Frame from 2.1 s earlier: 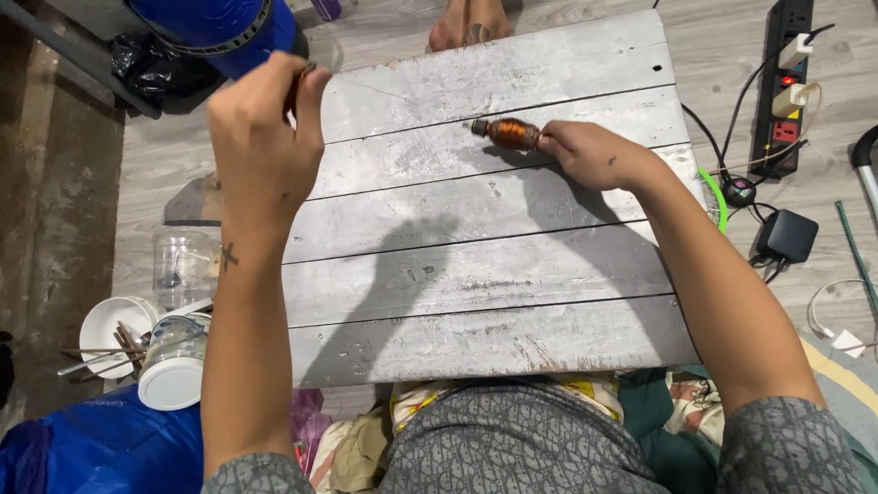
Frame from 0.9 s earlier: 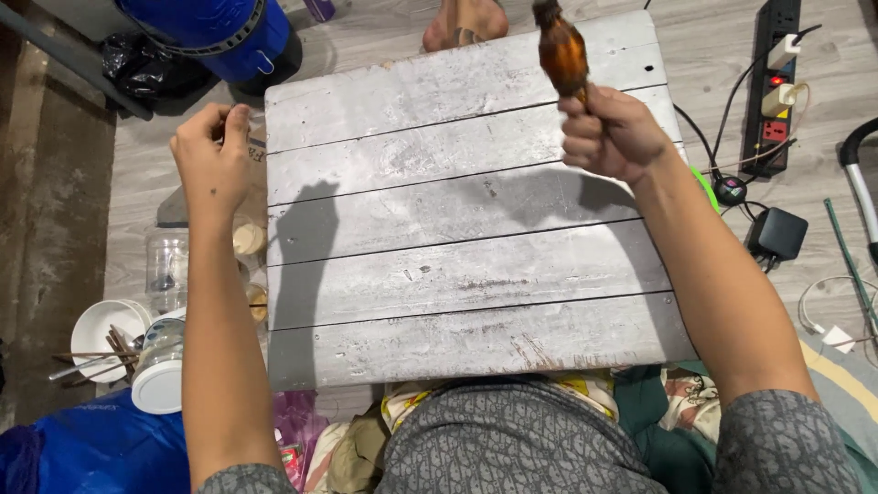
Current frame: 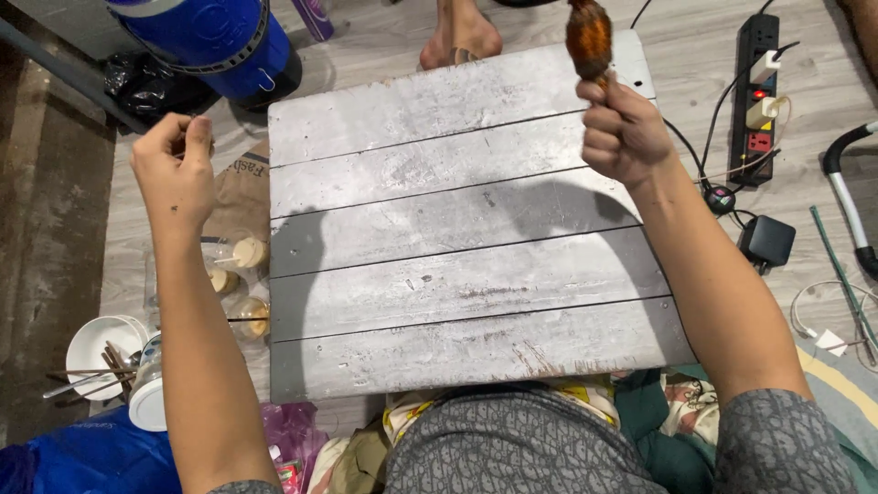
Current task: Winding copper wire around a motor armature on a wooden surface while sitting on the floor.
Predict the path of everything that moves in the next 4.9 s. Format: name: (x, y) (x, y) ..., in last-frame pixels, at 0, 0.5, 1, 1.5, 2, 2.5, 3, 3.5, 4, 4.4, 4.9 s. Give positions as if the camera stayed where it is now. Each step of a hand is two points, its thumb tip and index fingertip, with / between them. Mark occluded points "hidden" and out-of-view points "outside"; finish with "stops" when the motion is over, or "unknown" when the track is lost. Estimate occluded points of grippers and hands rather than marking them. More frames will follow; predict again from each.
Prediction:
copper-wound motor armature: (589, 37) (534, 135) (558, 139) (496, 163) stops
thin metal rod wrapped with copper wire: (114, 84) (90, 99) (252, 161) (431, 229) (441, 257) (424, 241) (434, 226) (443, 259) (437, 227) (445, 238) (438, 229)
left hand: (204, 115)/(211, 136) (113, 64)/(120, 87) (267, 162)/(274, 183) (452, 225)/(447, 232) (447, 260)/(450, 264) (438, 246)/(443, 244) (443, 236)/(443, 231) (449, 266)/(455, 261) (446, 230)/(432, 226) (453, 243)/(447, 237) (447, 235)/(441, 230)
right hand: (611, 81)/(602, 101) (574, 149)/(568, 162) (592, 150)/(603, 138) (474, 228)/(467, 219) (468, 231)/(467, 228) (465, 238)/(463, 236) (466, 248)/(460, 246) (470, 236)/(468, 235) (463, 245)/(462, 245) (470, 227)/(473, 225) (465, 243)/(466, 242)

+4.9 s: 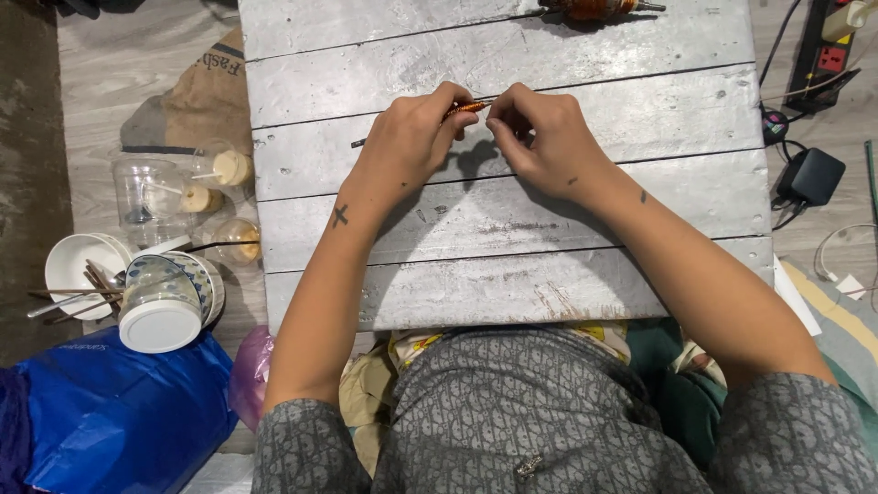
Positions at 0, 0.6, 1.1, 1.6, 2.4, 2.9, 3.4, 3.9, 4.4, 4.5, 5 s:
thin metal rod wrapped with copper wire: (462, 108) (471, 130) (477, 142) (462, 113) (472, 159) (467, 124) (453, 100) (457, 124) (462, 121) (469, 137) (456, 109)
left hand: (474, 115)/(466, 109) (472, 133)/(467, 135) (470, 150)/(475, 151) (463, 121)/(468, 128) (470, 162)/(476, 174) (466, 134)/(474, 144) (460, 109)/(463, 117) (464, 135)/(465, 137) (466, 131)/(467, 136) (473, 146)/(475, 150) (467, 122)/(468, 112)
right hand: (493, 127)/(495, 125) (489, 121)/(493, 117) (487, 119)/(488, 115) (483, 125)/(479, 123) (481, 127)/(480, 123) (484, 126)/(480, 121) (484, 116)/(478, 113) (472, 123)/(479, 121) (486, 112)/(483, 113) stops

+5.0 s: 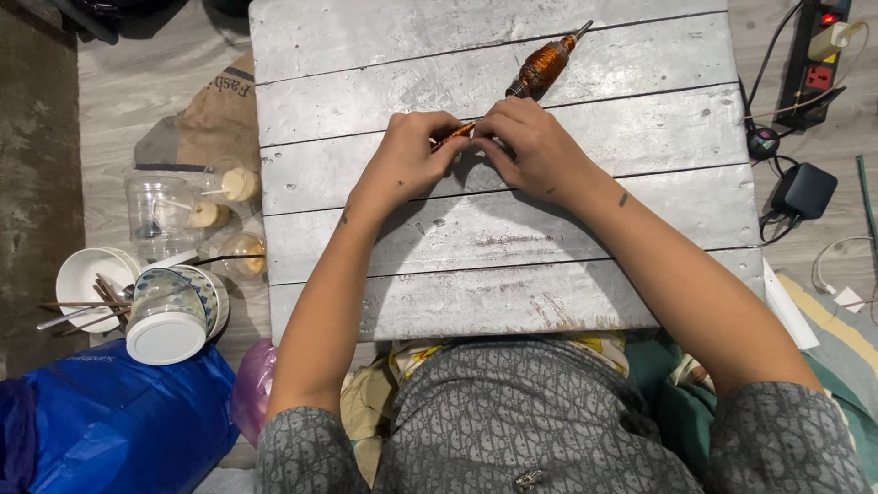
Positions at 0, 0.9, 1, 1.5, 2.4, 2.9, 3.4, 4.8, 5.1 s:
copper-wound motor armature: (545, 66) (545, 66) (541, 62) (540, 66) (546, 49) (566, 9) (537, 84) outside outside
thin metal rod wrapped with copper wire: (454, 133) (465, 134) (467, 134) (442, 94) (398, 62) (433, 140) outside (273, 2) (285, 7)
left hand: (464, 145)/(465, 136) (480, 135)/(470, 136) (479, 135)/(469, 135) (454, 92)/(443, 97) (425, 53)/(426, 52) (461, 137)/(461, 129) outside outside outside
right hand: (478, 139)/(479, 136) (591, 64)/(555, 15) (584, 73)/(546, 26) (567, 80)/(537, 44) (558, 75)/(533, 32) (566, 41)/outside (556, 100)/(523, 64) (604, 5)/outside (607, 5)/outside

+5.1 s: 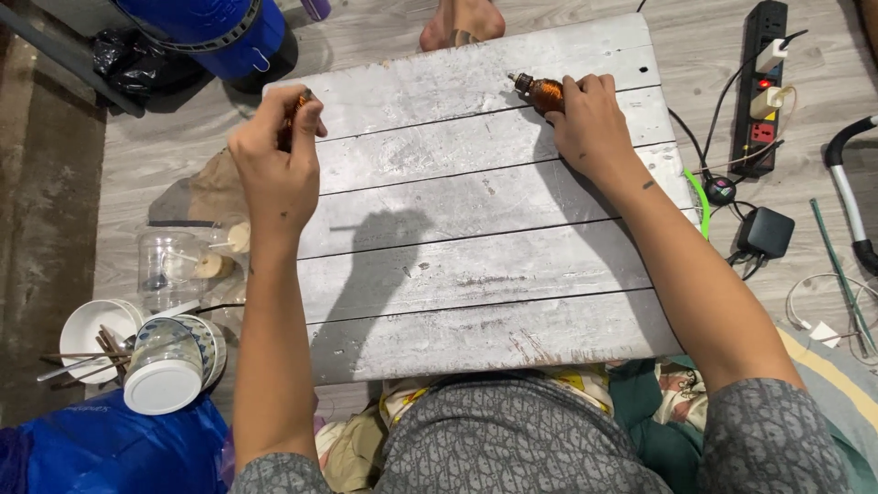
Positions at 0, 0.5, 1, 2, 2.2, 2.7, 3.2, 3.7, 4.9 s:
copper-wound motor armature: (549, 96) (525, 111) stops
thin metal rod wrapped with copper wire: (294, 113) (431, 169) (432, 179) (442, 185) (442, 186) (456, 197) (450, 180) stops
left hand: (318, 105)/(320, 101) (451, 171)/(446, 162) (456, 178)/(443, 166) (458, 194)/(453, 180) (459, 194)/(457, 184) (464, 202)/(464, 195) (457, 183)/(457, 180) (451, 190)/(454, 181) (439, 385)/(423, 403)
right hand: (556, 114)/(564, 90) (558, 109)/(556, 62) (477, 180)/(474, 175) (482, 192)/(476, 186) (481, 190)/(477, 184) (481, 176)/(481, 173) (481, 188)/(476, 183) (474, 194)/(471, 182) (471, 185)/(475, 176)

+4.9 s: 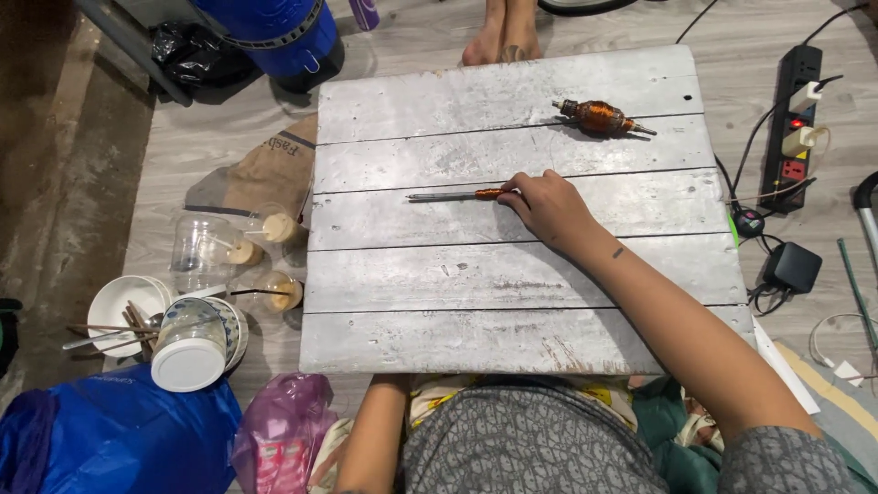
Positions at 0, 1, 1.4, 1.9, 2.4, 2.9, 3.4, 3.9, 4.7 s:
thin metal rod wrapped with copper wire: (484, 195) (481, 194) (489, 180) (482, 172) (489, 201) (482, 208) (481, 183) (480, 184) (474, 176)
left hand: (448, 395)/(430, 413) (471, 221)/(472, 195) (484, 184)/(482, 176) (493, 173)/(487, 166) (492, 207)/(487, 201) (497, 211)/(493, 206) (489, 182)/(486, 186) (495, 184)/(479, 191) (484, 179)/(466, 185)
right hand: (502, 197)/(507, 189) (498, 200)/(501, 191) (504, 193)/(506, 178) (512, 189)/(513, 186) (509, 192)/(512, 189) (509, 190)/(508, 189) (509, 191)/(500, 183) (505, 191)/(503, 179) (539, 164)/(531, 153)

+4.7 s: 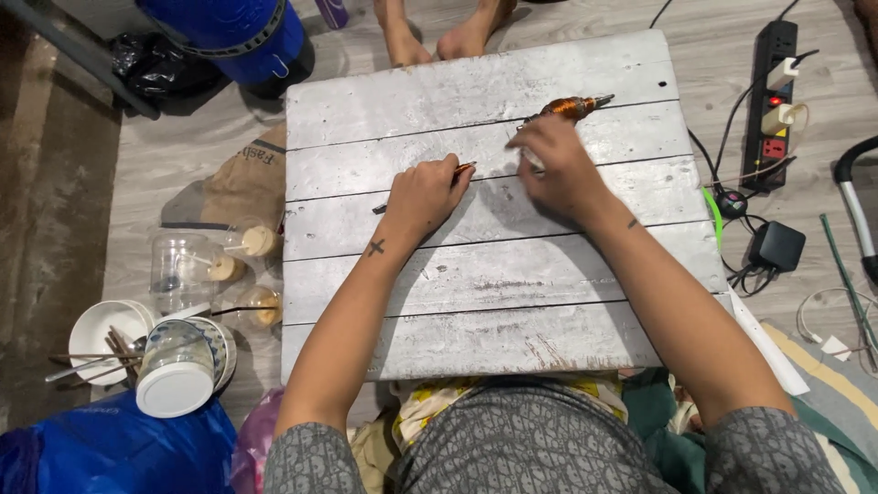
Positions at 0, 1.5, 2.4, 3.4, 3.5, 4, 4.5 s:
copper-wound motor armature: (567, 111) (530, 160) (568, 114) (611, 83) (621, 83) (575, 206) (602, 105)
thin metal rod wrapped with copper wire: (458, 170) (391, 133) (375, 138) (395, 146) (382, 136) (318, 116) (346, 136)
left hand: (468, 172)/(450, 180) (400, 131)/(394, 151) (385, 130)/(385, 152) (409, 139)/(405, 159) (391, 130)/(391, 152) (321, 108)/(339, 134) (349, 124)/(360, 151)
right hand: (525, 154)/(515, 144) (555, 161)/(532, 130) (582, 121)/(563, 111) (610, 89)/(616, 79) (633, 87)/(615, 81) (591, 196)/(588, 190) (591, 109)/(616, 88)

